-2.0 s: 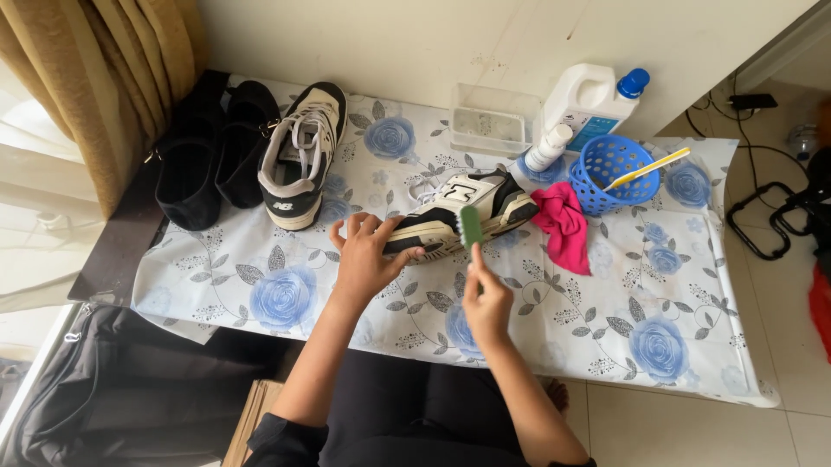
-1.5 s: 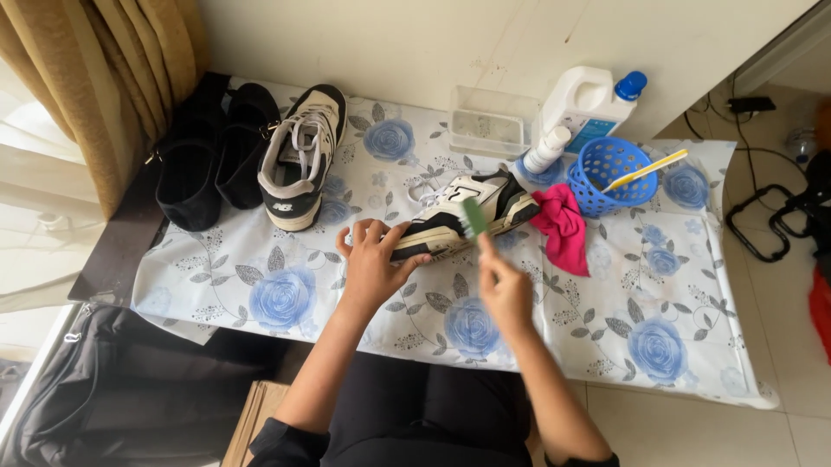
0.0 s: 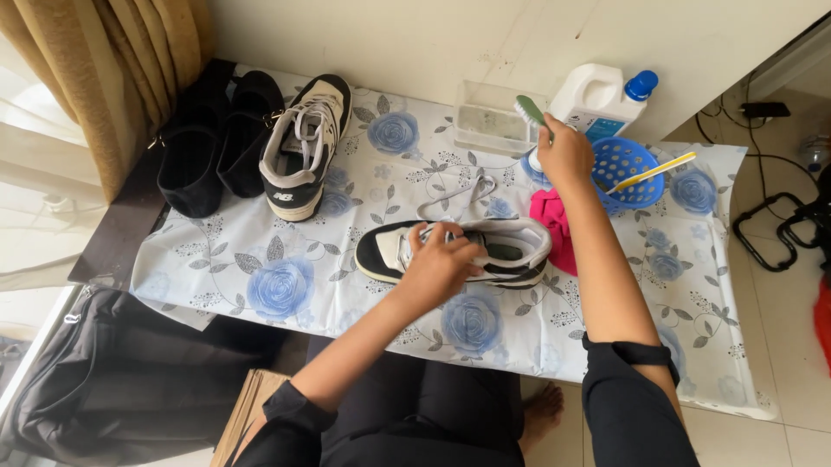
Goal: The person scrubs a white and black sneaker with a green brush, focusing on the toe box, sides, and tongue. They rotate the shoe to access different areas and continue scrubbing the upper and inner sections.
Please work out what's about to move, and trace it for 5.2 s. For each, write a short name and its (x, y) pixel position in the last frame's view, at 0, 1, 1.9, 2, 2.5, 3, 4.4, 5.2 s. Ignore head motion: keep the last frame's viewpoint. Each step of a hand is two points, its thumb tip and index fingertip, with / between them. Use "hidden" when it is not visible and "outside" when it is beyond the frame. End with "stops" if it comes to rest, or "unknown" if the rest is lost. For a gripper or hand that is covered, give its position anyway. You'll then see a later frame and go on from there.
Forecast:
white and black sneaker: (454, 252) (441, 250) (439, 256) (442, 256) (433, 255) (444, 262) (445, 255) (437, 247)
green brush: (535, 117) (534, 126) (509, 252) (516, 245) (509, 245) (495, 252) (458, 240) (451, 266)
left hand: (482, 273)/(479, 257) (465, 249)/(467, 258) (427, 233)/(439, 234) (422, 231)/(425, 225) (454, 240)/(453, 226) (433, 228)/(440, 242) (437, 237)/(445, 237) (435, 236)/(441, 232)
right hand: (544, 130)/(547, 117) (541, 142)/(545, 130) (521, 285)/(513, 258) (527, 279)/(519, 253) (523, 274)/(514, 251) (506, 284)/(503, 259) (461, 278)/(460, 248) (454, 307)/(454, 277)

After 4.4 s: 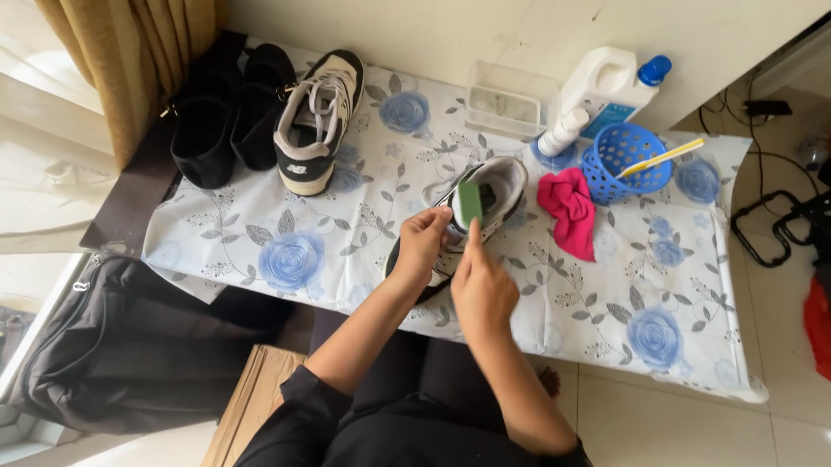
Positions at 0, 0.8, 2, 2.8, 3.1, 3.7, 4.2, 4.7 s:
white and black sneaker: (454, 228) (446, 221) (448, 224) (437, 227) stops
green brush: (470, 211) (462, 237) (462, 206) (452, 203) (453, 206) (441, 206) (438, 245) (450, 209)
left hand: (448, 210)/(455, 212) (445, 209)/(451, 207) (443, 210)/(451, 209) (431, 211)/(441, 212) (431, 211)/(441, 216) (436, 216)/(444, 219) (426, 216)/(433, 212) (429, 214)/(434, 213)
right hand: (471, 248)/(472, 219) (463, 277)/(465, 247) (478, 238)/(471, 214) (459, 235)/(457, 210) (462, 236)/(460, 211) (445, 240)/(445, 214) (448, 285)/(446, 254) (466, 241)/(460, 217)

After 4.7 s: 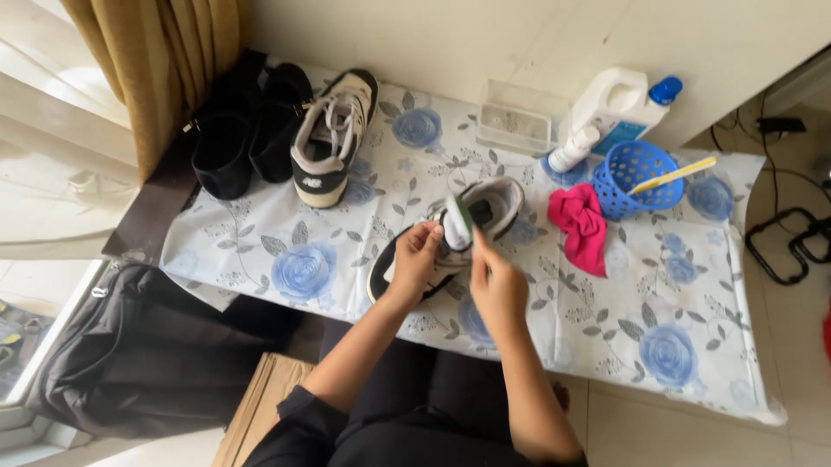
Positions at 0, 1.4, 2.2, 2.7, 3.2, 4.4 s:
green brush: (464, 223) (463, 248) (462, 219) (459, 211) (459, 217) (467, 230)
right hand: (479, 255)/(473, 230) (475, 286)/(472, 258) (474, 254)/(470, 226) (471, 243)/(467, 215) (471, 250)/(466, 224) (472, 271)/(469, 241)

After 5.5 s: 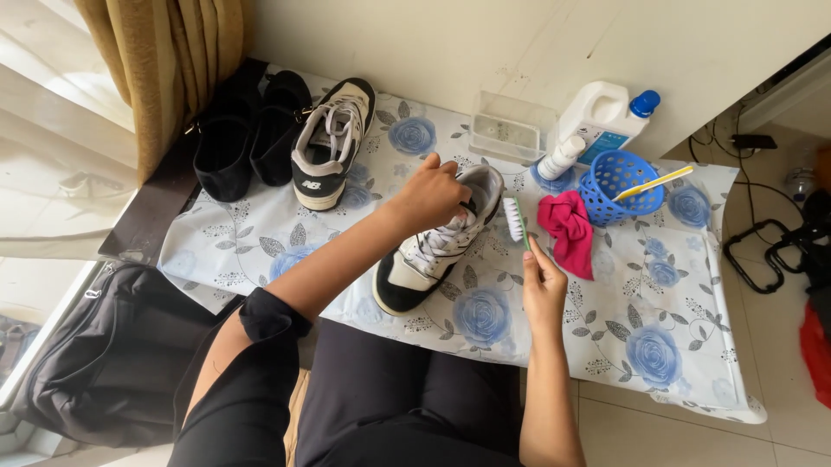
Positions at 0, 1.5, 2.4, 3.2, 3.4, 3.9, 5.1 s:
white and black sneaker: (438, 241) (428, 243) (427, 235) (421, 226) (424, 228) (440, 238) (437, 235)
green brush: (519, 227) (535, 134) (443, 224) (425, 223) (436, 204) (454, 234) (463, 223)
left hand: (462, 217)/(458, 202) (426, 208)/(415, 214) (417, 221)/(415, 215) (404, 212)/(400, 201) (418, 218)/(414, 209) (431, 222)/(430, 220) (433, 231)/(430, 219)
right hand: (528, 258)/(530, 238) (537, 148)/(540, 140) (453, 265)/(450, 237) (432, 264)/(429, 234) (443, 242)/(444, 213) (457, 274)/(459, 248) (472, 261)/(470, 237)

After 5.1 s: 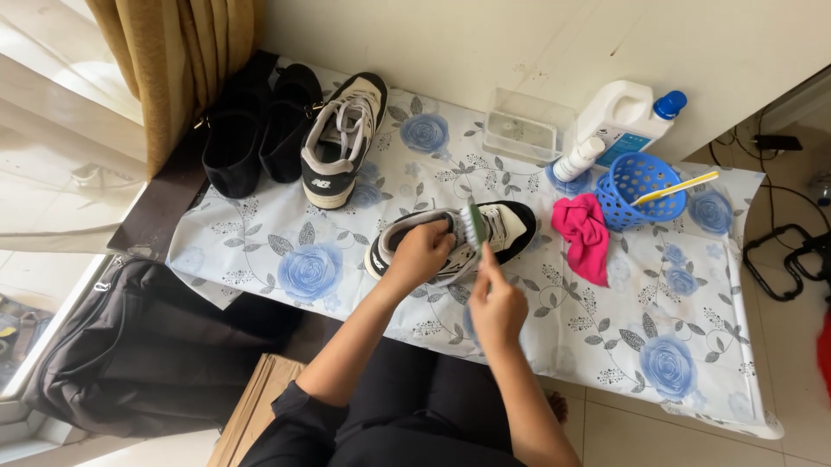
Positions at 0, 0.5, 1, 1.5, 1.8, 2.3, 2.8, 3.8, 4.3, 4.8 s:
green brush: (478, 231) (473, 243) (478, 233) (465, 250) (468, 241) (466, 213) (468, 238) (465, 245) (464, 215) (507, 213)
left hand: (447, 239)/(444, 226) (455, 246)/(440, 229) (455, 253)/(457, 251) (447, 244)/(452, 222) (450, 243)/(453, 223) (452, 247)/(455, 228) (449, 243)/(453, 227) (445, 241)/(450, 227) (453, 247)/(456, 230) (460, 231)/(445, 225)
right hand: (487, 271)/(485, 246) (479, 283)/(478, 257) (487, 270)/(486, 245) (468, 296)/(470, 269) (471, 281)/(472, 256) (478, 239)/(477, 220) (471, 280)/(473, 254) (466, 289)/(469, 264) (470, 244)/(472, 223) (515, 245)/(515, 226)

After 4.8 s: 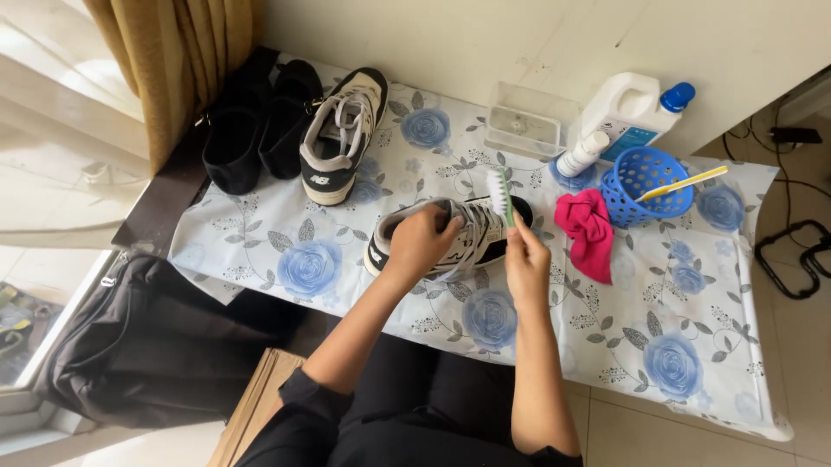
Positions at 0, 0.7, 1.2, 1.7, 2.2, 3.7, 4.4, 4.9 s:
white and black sneaker: (449, 236) (458, 235) (449, 224) (447, 226) (449, 223) (446, 229) (447, 220) (448, 214)
green brush: (505, 202) (467, 200) (464, 216) (456, 201) (460, 220) (496, 216) (454, 196) (453, 223)
left hand: (457, 221)/(442, 215) (454, 227)/(450, 237) (445, 216)/(444, 228) (444, 225)/(443, 241) (446, 222)/(440, 242) (442, 203)/(438, 207) (431, 190)/(434, 203) (430, 184)/(436, 197)
right hand: (513, 235)/(513, 215) (477, 231)/(475, 207) (468, 254)/(467, 231) (466, 235)/(463, 209) (469, 259)/(464, 234) (504, 252)/(504, 228) (454, 232)/(463, 204) (454, 267)/(461, 236)

